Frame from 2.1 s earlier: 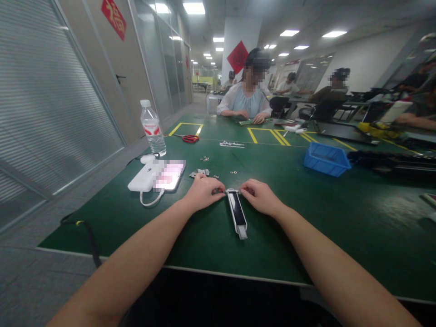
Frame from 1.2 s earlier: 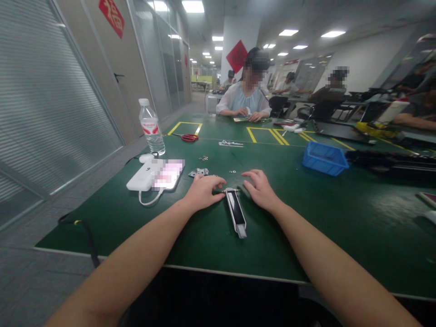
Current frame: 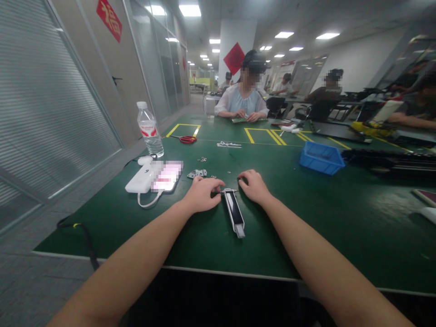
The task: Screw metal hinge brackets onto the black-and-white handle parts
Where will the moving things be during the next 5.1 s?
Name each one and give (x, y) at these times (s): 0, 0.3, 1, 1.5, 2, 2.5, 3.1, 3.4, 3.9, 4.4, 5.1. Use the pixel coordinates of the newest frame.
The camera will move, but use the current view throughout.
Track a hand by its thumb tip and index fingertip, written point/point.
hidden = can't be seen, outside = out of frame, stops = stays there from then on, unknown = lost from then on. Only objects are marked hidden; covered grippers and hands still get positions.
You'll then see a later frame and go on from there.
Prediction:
small metal bushing: (238, 178) (241, 184) (240, 185) (240, 186) (240, 185) (241, 187) (237, 190) stops
right hand: (240, 180)/(237, 179) (244, 184)/(242, 186) (243, 185)/(242, 186) (244, 186)/(242, 186) (244, 186)/(240, 186) (243, 187)/(241, 187) (238, 192)/(235, 187) (240, 192)/(235, 187) (239, 191)/(236, 186) stops

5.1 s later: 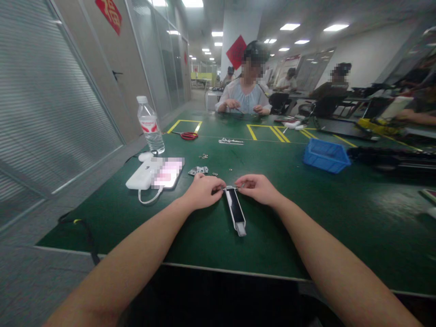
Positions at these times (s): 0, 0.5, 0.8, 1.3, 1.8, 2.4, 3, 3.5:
small metal bushing: (230, 169) (230, 169) (230, 169) (230, 169) (230, 169) (235, 174) (243, 182) (241, 180)
right hand: (238, 190)/(235, 185) (236, 190)/(234, 186) (237, 190)/(234, 187) (243, 187)/(235, 173) (238, 180)/(233, 171) (237, 174)/(232, 177) (245, 184)/(241, 181) (241, 180)/(241, 182)

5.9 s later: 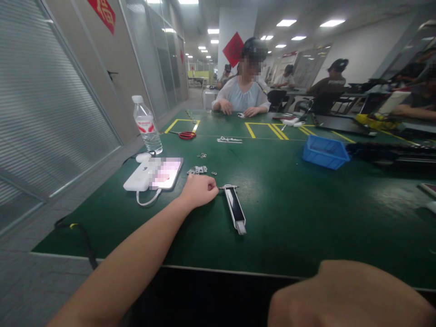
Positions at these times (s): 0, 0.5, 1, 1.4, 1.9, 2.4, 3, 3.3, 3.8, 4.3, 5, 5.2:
left hand: (215, 188)/(213, 193) (216, 189)/(216, 193) (217, 188)/(217, 192) (217, 189)/(216, 193) (219, 190)/(216, 193) (217, 191)/(216, 193) (218, 189)/(218, 192) (220, 190)/(217, 192) (221, 190)/(220, 190) stops

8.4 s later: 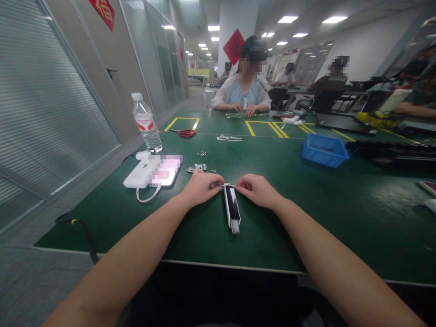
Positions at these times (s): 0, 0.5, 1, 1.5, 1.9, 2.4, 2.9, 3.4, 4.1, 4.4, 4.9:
metal hinge bracket: (191, 169) (191, 169) (191, 169) (194, 172) (196, 174) (198, 176) (211, 187) (211, 187) (215, 190) stops
left hand: (220, 188)/(223, 186) (213, 188)/(218, 162) (214, 188)/(218, 160) (207, 180)/(211, 159) (197, 175)/(194, 156) (202, 182)/(202, 161) (213, 195)/(220, 171) (212, 195)/(221, 174) (215, 195)/(226, 180) (214, 195)/(226, 181) (206, 176)/(210, 163)

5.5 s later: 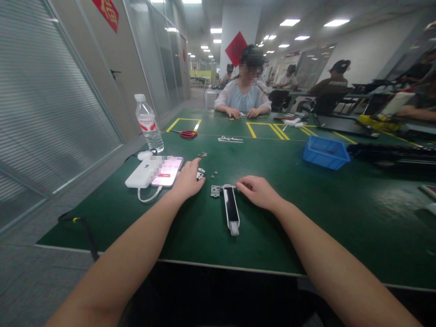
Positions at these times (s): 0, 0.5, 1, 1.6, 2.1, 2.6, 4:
metal hinge bracket: (200, 174) (202, 174) (231, 183) (245, 180) (247, 180) (245, 186) (240, 191)
left hand: (203, 177)/(200, 160) (203, 175)/(207, 167) (227, 183)/(232, 178) (218, 185)/(220, 183) (218, 188)/(219, 187) stops
right hand: (237, 185)/(235, 189) (237, 184)/(235, 187) (234, 181)/(233, 187) (248, 178)/(249, 181) (249, 181)/(250, 184) (247, 185)/(247, 189) (240, 188)/(240, 185)

